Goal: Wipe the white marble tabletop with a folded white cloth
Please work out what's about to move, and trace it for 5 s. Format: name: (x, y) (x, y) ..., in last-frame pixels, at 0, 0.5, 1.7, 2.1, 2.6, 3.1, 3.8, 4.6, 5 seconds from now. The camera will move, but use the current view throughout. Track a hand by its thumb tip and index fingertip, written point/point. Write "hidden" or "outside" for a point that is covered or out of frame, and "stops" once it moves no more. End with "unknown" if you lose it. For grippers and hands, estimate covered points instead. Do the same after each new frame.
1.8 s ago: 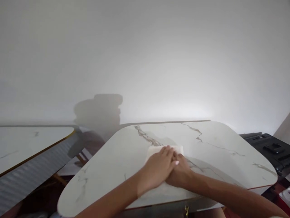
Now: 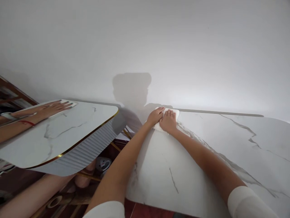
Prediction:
folded white cloth: (166, 120) (146, 157) (176, 120) (177, 115) (174, 138) (191, 183) (195, 124) (194, 118) (199, 150)
left hand: (162, 113)/(165, 109) (143, 144)/(150, 134) (174, 114)/(175, 109) (175, 110)/(176, 106) (170, 133)/(174, 126) (185, 169)/(186, 151) (193, 119)/(194, 114) (193, 113)/(193, 109) (196, 142)/(196, 132)
right hand: (162, 117)/(167, 111) (140, 158)/(148, 140) (175, 118)/(176, 112) (176, 113)/(177, 108) (171, 139)/(175, 127) (193, 187)/(191, 161) (197, 124)/(196, 117) (196, 117)/(195, 111) (201, 150)/(199, 136)

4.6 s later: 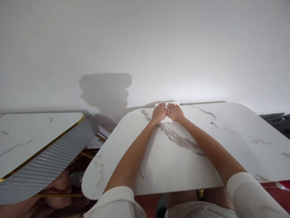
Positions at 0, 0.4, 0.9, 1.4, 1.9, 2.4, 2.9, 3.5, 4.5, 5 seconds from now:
folded white cloth: (167, 113) (168, 141) (197, 168) (186, 119) (181, 110) (183, 114) (195, 157) (219, 149) (197, 108) (206, 130)
left hand: (166, 108)/(166, 104) (165, 135)/(166, 125) (191, 163)/(187, 142) (183, 114)/(184, 110) (180, 105)/(181, 105) (181, 111)/(181, 106) (191, 150)/(189, 136) (216, 143)/(212, 130) (196, 104)/(196, 101) (203, 127)/(201, 118)
right hand: (168, 111)/(168, 106) (168, 140)/(168, 129) (198, 164)/(190, 147) (186, 118)/(184, 111) (182, 107)/(180, 105) (183, 114)/(182, 107) (195, 155)/(191, 139) (221, 146)/(212, 132) (198, 107)/(196, 102) (204, 131)/(201, 119)

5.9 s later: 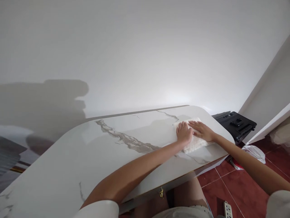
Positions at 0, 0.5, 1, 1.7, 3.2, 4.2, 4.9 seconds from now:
folded white cloth: (191, 135) (176, 113) (177, 116) (203, 149) (195, 113) (188, 157) (10, 211)
left hand: (189, 129)/(186, 122) (175, 110)/(175, 106) (176, 113)/(174, 109) (202, 145)/(197, 134) (196, 110)/(193, 106) (187, 158)/(186, 144) outside/(25, 185)
right hand: (191, 133)/(187, 124) (176, 111)/(175, 107) (177, 114)/(175, 109) (206, 147)/(198, 134) (197, 111)/(194, 107) (187, 158)/(182, 142) outside/(14, 183)

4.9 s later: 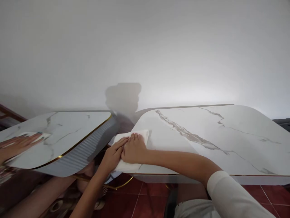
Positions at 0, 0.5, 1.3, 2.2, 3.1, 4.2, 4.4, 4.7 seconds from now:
folded white cloth: (129, 150) (144, 123) (149, 120) (149, 154) (160, 113) (168, 155) (178, 150) (175, 127)
left hand: (123, 146)/(132, 139) (140, 120)/(146, 117) (145, 118)/(150, 115) (145, 147)/(149, 135) (158, 110)/(160, 106) (164, 151)/(166, 139) (176, 145)/(176, 134) (174, 123)/(174, 117)
right hand: (123, 150)/(129, 137) (141, 122)/(145, 115) (145, 120)/(150, 113) (147, 153)/(150, 137) (160, 111)/(161, 107) (167, 159)/(167, 144) (179, 152)/(178, 138) (176, 127)/(176, 120)

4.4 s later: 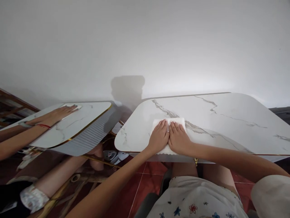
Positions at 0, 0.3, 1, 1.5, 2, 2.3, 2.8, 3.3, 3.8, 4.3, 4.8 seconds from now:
folded white cloth: (169, 135) (169, 115) (168, 99) (167, 107) (167, 138) (188, 139) (184, 109) (184, 99) (184, 106) (184, 137) (204, 129)
left hand: (167, 130)/(168, 121) (167, 112)/(168, 106) (168, 96)/(170, 96) (166, 105)/(168, 101) (166, 135)/(166, 125) (187, 134)/(185, 124) (184, 105)/(184, 101) (183, 95)/(185, 96) (183, 103)/(183, 99) (182, 132)/(183, 122) (201, 124)/(201, 115)
right hand: (168, 136)/(169, 125) (169, 115)/(169, 108) (169, 98)/(169, 95) (167, 108)/(168, 102) (168, 140)/(168, 128) (189, 139)/(186, 127) (185, 108)/(185, 102) (184, 97)/(186, 93) (185, 105)/(186, 100) (186, 136)/(186, 124) (206, 128)/(203, 117)

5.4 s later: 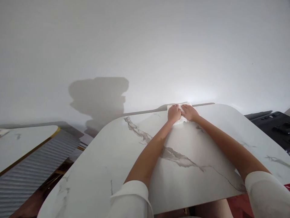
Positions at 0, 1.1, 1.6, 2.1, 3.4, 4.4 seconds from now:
folded white cloth: (180, 113) (203, 182) (212, 146) (192, 111) (248, 167) (209, 108)
left hand: (178, 109)/(181, 108) (203, 176)/(194, 151) (210, 143)/(207, 128) (191, 109)/(193, 106) (248, 166)/(236, 143) (210, 105)/(209, 102)
right hand: (182, 112)/(181, 106) (210, 182)/(201, 158) (214, 145)/(208, 130) (193, 109)/(192, 104) (253, 164)/(238, 143) (211, 106)/(209, 101)

